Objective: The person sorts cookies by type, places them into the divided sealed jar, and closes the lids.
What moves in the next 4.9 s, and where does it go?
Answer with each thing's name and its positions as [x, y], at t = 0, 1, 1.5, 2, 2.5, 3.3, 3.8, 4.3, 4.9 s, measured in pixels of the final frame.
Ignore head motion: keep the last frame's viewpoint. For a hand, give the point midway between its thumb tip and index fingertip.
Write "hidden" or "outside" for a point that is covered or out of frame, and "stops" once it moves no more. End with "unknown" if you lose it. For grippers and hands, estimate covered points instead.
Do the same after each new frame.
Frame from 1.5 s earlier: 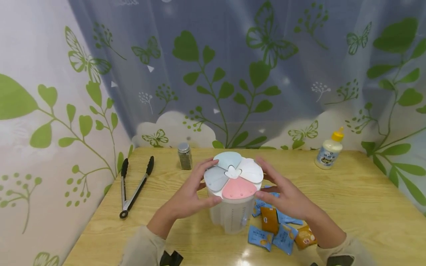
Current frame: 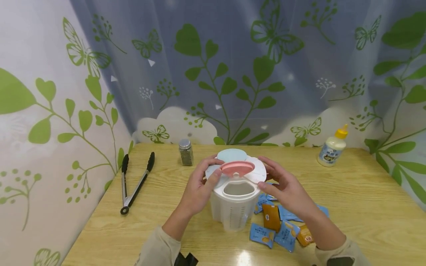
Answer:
blue cookie packet: [273, 190] [273, 190] [273, 190] [271, 188] [270, 186] [271, 182] [276, 176] [288, 171] [283, 181]
right hand: [258, 168] [287, 175] [272, 183] [266, 185] [266, 185] [268, 179] [275, 175] [288, 171] [286, 183]

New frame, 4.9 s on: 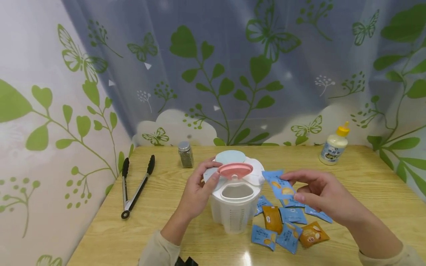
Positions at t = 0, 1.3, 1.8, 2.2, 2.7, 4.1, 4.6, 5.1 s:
blue cookie packet: [278, 183] [236, 193] hidden hidden hidden hidden hidden hidden
right hand: [284, 184] [245, 188] [257, 184] [279, 179] [294, 183] [308, 199] stops

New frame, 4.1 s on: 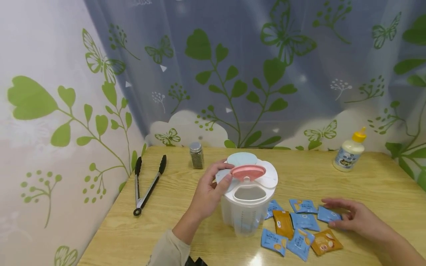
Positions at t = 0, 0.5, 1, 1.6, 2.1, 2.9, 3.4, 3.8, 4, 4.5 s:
blue cookie packet: [329, 216] [334, 218] [337, 221] [336, 212] [332, 210] [313, 202] [297, 200] [279, 189] [266, 183] [257, 177]
right hand: [321, 205] [320, 205] [322, 205] [323, 196] [319, 193] [304, 186] [285, 182] [270, 173] [261, 169] [257, 169]

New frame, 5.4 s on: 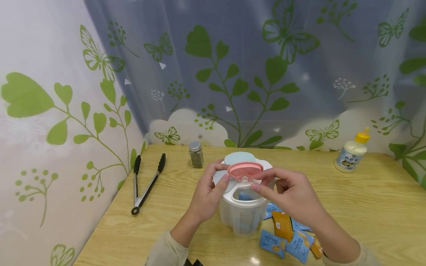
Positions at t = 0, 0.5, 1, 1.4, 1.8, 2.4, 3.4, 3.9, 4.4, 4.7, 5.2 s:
blue cookie packet: [300, 207] [300, 207] [300, 207] [300, 207] [300, 207] [300, 207] [308, 204] [306, 201] [305, 199] [304, 198] [299, 199]
right hand: [253, 182] [270, 181] [289, 191] [292, 194] [296, 193] [296, 198] [298, 193] [298, 188] stops

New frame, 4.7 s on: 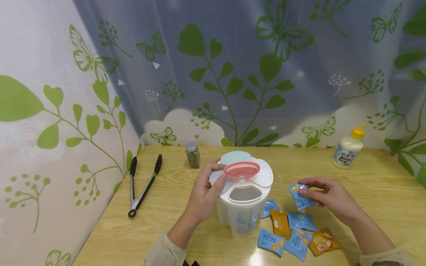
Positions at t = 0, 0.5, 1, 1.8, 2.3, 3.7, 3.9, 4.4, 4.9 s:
blue cookie packet: [302, 197] [297, 198] [294, 193] [265, 180] [247, 181] hidden hidden hidden hidden
right hand: [295, 184] [292, 186] [293, 180] [271, 169] [257, 173] [277, 182] [275, 182] [269, 192] [266, 198]

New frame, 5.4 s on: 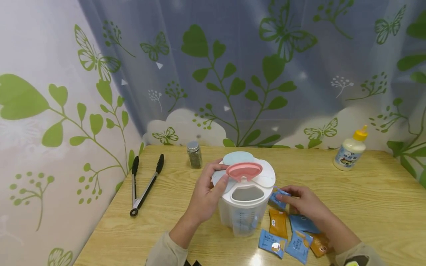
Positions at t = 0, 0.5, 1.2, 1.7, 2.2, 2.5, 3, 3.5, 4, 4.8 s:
blue cookie packet: [279, 199] [277, 190] [286, 181] [286, 174] [266, 175] [254, 183] [252, 186] hidden hidden hidden
right hand: [273, 190] [276, 188] [286, 183] [289, 177] [267, 176] [257, 184] [257, 184] [259, 185] [279, 183] [292, 193]

